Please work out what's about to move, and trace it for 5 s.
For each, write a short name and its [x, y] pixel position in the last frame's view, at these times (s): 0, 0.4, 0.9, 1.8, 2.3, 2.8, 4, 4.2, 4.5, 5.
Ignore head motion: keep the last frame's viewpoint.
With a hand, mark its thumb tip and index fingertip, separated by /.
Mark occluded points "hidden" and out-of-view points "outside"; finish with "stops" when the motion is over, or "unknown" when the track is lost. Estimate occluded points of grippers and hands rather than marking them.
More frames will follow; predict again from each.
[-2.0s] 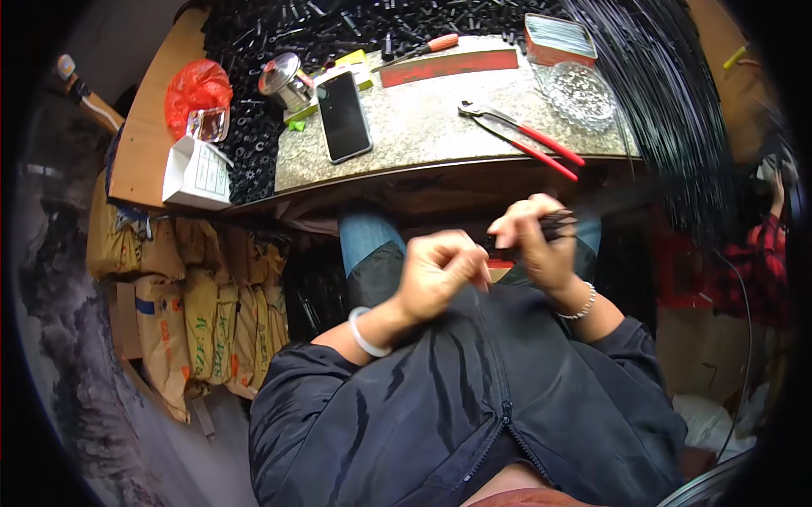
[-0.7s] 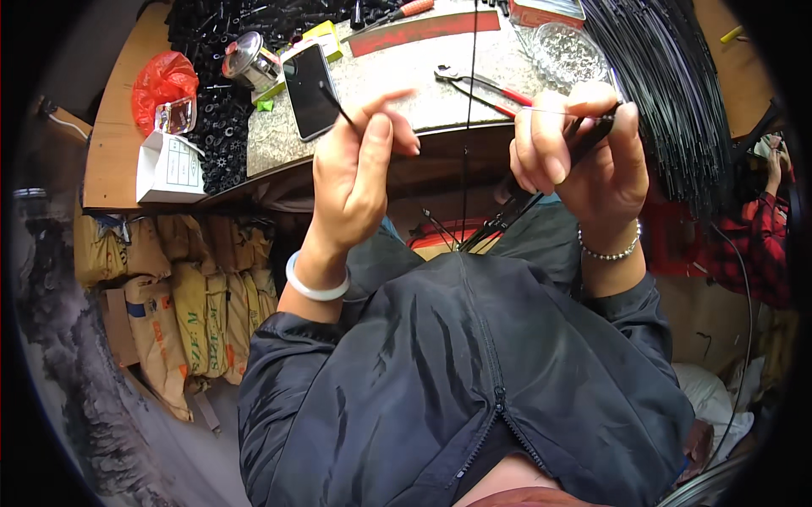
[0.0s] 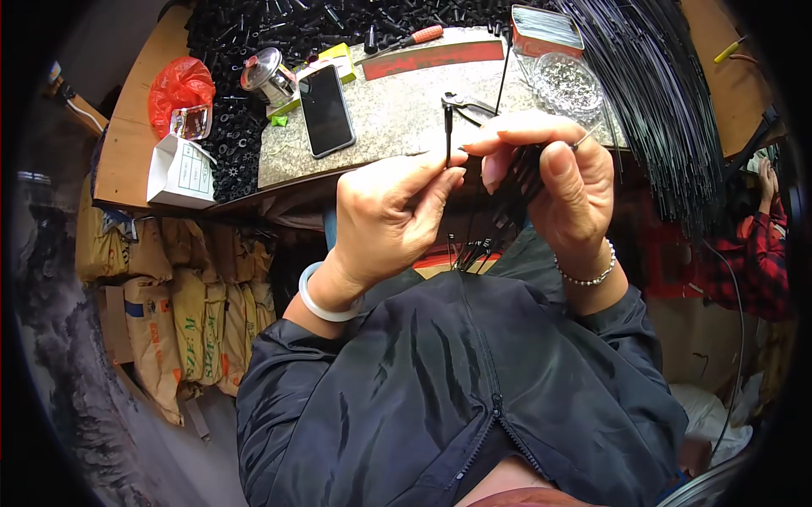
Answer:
bundle of black umbrella ribs: [505, 209] [498, 209] [478, 204] [520, 205] [504, 205] [494, 218] [499, 181] [504, 184] stops
black plastic umbrella hub: hidden hidden hidden hidden hidden hidden [513, 32] [532, 68] [526, 73] [527, 89]
left hand: [452, 179]/[456, 154] [459, 177]/[457, 150] [464, 180]/[466, 157] [470, 159]/[487, 141] [477, 167]/[481, 148] [373, 165]/[370, 147] [492, 34]/[516, 11] [515, 74]/[534, 40] [503, 75]/[530, 47] [516, 110]/[528, 69]
right hand: [559, 151]/[497, 132] [546, 155]/[485, 127] [497, 144]/[463, 98] [606, 154]/[527, 129] [566, 162]/[507, 125] [618, 146]/[548, 86] [507, 150]/[498, 146] [509, 156]/[498, 144] [505, 160]/[494, 152] [510, 156]/[496, 152]

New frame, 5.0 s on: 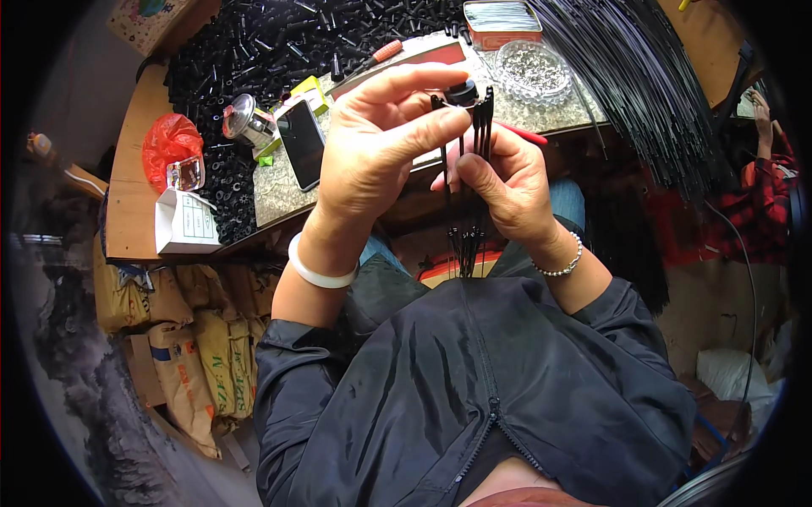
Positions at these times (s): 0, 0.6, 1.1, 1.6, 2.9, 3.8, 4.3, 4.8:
bundle of black umbrella ribs: [467, 190] [466, 189] [465, 189] [463, 186] [462, 197] [449, 198] [420, 128] [398, 167]
black plastic umbrella hub: [461, 93] [459, 100] [453, 97] [451, 96] [442, 104] [434, 119] [407, 93] [383, 152]
left hand: [451, 117]/[459, 71] [455, 132]/[456, 84] [450, 129]/[451, 77] [444, 124]/[447, 78] [446, 130]/[451, 80] [448, 146]/[453, 102] [451, 116]/[427, 23] [434, 129]/[457, 144]
right hand: [464, 161]/[454, 159] [470, 158]/[464, 147] [459, 164]/[456, 148] [462, 155]/[454, 134] [449, 159]/[451, 143] [462, 153]/[439, 151] [423, 151]/[421, 138] [427, 200]/[412, 162]

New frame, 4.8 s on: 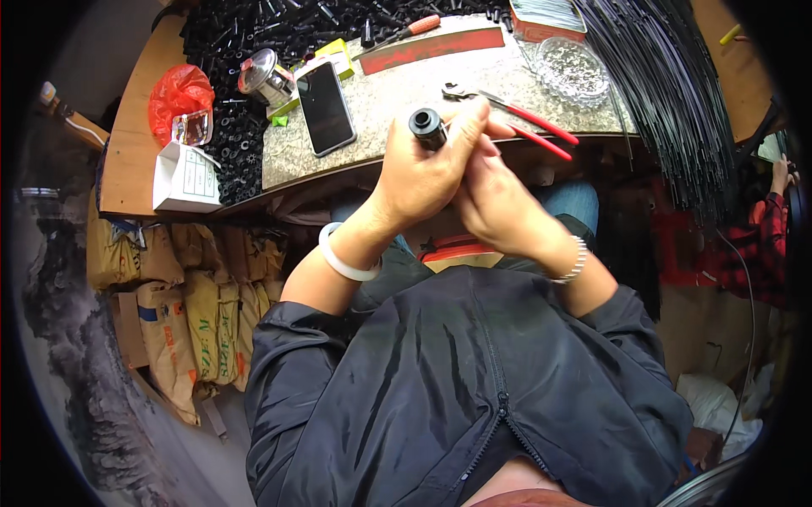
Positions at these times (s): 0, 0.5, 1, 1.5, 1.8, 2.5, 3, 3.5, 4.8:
bundle of black umbrella ribs: [435, 142] [359, 151] [375, 146] [384, 137] [381, 144] [401, 166] [417, 172] [433, 171] [451, 167]
black plastic umbrella hub: [424, 123] [341, 137] [366, 128] [372, 108] [372, 120] [397, 146] [414, 152] [430, 153] [445, 147]
red-handled pincers: [510, 118] [510, 118] [517, 99] [481, 138] [478, 167] [500, 186] [500, 198] [514, 198] [608, 113]
left hand: [485, 109]/[502, 129] [402, 106]/[425, 97] [397, 107]/[420, 99] [402, 90]/[425, 85] [408, 99]/[434, 96] [442, 127]/[464, 121] [456, 133]/[477, 125] [467, 129]/[487, 120] [509, 141]/[509, 131]
right hand: [458, 182]/[449, 140] [501, 142]/[513, 130] [549, 149]/[551, 127] [545, 177]/[541, 140] [542, 230]/[555, 211] [538, 240]/[529, 195] [539, 243]/[509, 187] [534, 224]/[534, 237] [541, 128]/[526, 139]

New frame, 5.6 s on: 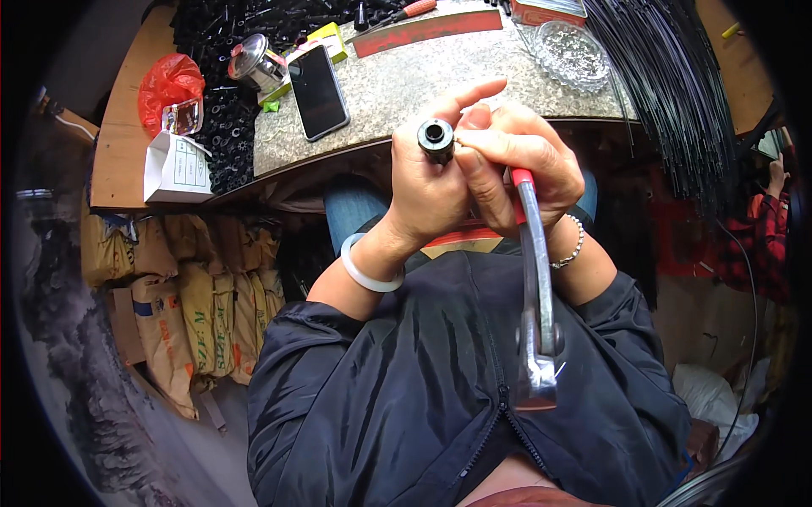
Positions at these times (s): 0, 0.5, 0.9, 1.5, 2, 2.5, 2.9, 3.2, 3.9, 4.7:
bundle of black umbrella ribs: [440, 156] [433, 157] [432, 160] [410, 139] [409, 131] [390, 122] [396, 113] [398, 152] [264, 262] [336, 287]
black plastic umbrella hub: [435, 134] [427, 136] [424, 139] [401, 118] [400, 109] [378, 98] [392, 88] [380, 66] hidden hidden
red-handled pincers: [533, 260] [508, 255] [508, 257] [497, 55] [518, 157] [509, 151] [512, 125] [513, 97] [516, 88] [516, 88]
left hand: [493, 128]/[497, 90] [483, 129]/[490, 89] [477, 129]/[486, 93] [451, 99]/[473, 82] [452, 88]/[479, 76] [433, 70]/[466, 67] [428, 72]/[454, 62] [432, 64]/[451, 58] [251, 189]/[229, 170] [333, 289]/[320, 282]
right hand: [461, 156]/[472, 139] [452, 156]/[463, 139] [455, 152]/[463, 139] [496, 126]/[475, 90] [559, 202]/[541, 189] [540, 186]/[510, 159] [555, 159]/[551, 135] [537, 126]/[528, 89] [492, 170]/[479, 162] [470, 210]/[460, 204]

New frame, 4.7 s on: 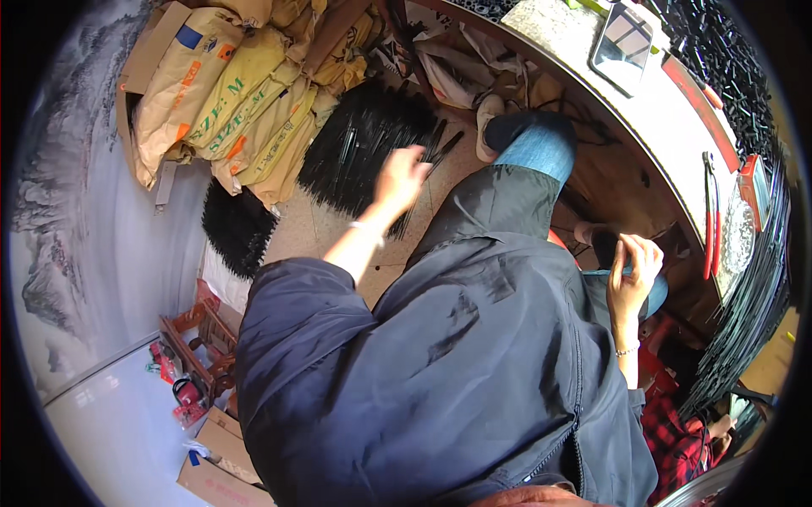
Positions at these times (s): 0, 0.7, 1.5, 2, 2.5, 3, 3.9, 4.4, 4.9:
bundle of black umbrella ribs: hidden hidden [774, 275] [778, 318] hidden hidden [777, 191] [780, 203] [719, 164]
left hand: [420, 169]/[415, 152] [537, 193]/[525, 193] [530, 187]/[519, 189] [537, 189]/[525, 189] [573, 200]/[567, 198] unknown
right hand: [623, 247]/[626, 237] [757, 279]/[759, 287] [770, 280]/[768, 287] [776, 327]/[773, 336] unknown

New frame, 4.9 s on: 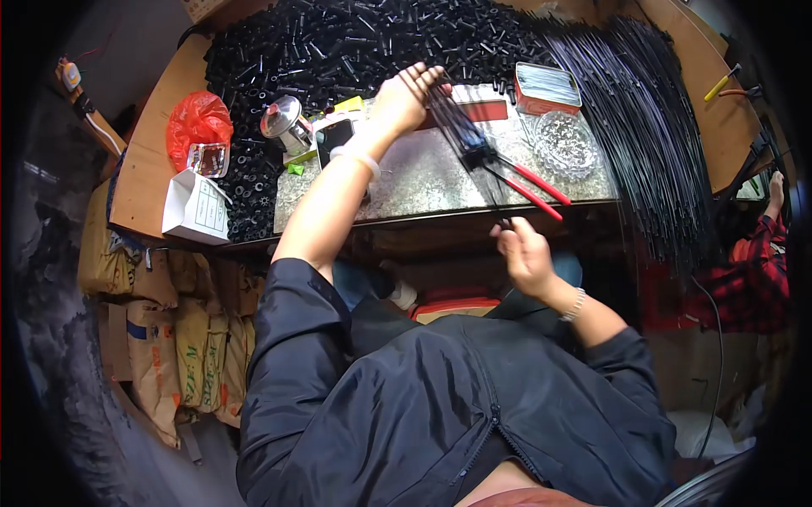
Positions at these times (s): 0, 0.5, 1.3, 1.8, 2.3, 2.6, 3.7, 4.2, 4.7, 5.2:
bundle of black umbrella ribs: [469, 142] [461, 187] [454, 191] [453, 193] [458, 208] [459, 209] [458, 206] stops
thin metal wire: hidden hidden hidden hidden [461, 96] [453, 104] [447, 102] [444, 101] hidden hidden
left hand: [429, 101]/[438, 74] [474, 201]/[480, 192] [470, 230]/[501, 211] [464, 225]/[504, 215] [474, 227]/[506, 215] [474, 227]/[504, 215] [465, 222]/[504, 213] stops
right hand: [506, 233]/[499, 234] [491, 235]/[491, 223] [560, 128]/[567, 120] [543, 86]/[545, 84] [472, 93]/[473, 90] [461, 102]/[462, 98] [457, 102]/[455, 98] [453, 100]/[448, 95] [537, 78]/[540, 74] [520, 64]/[520, 61]

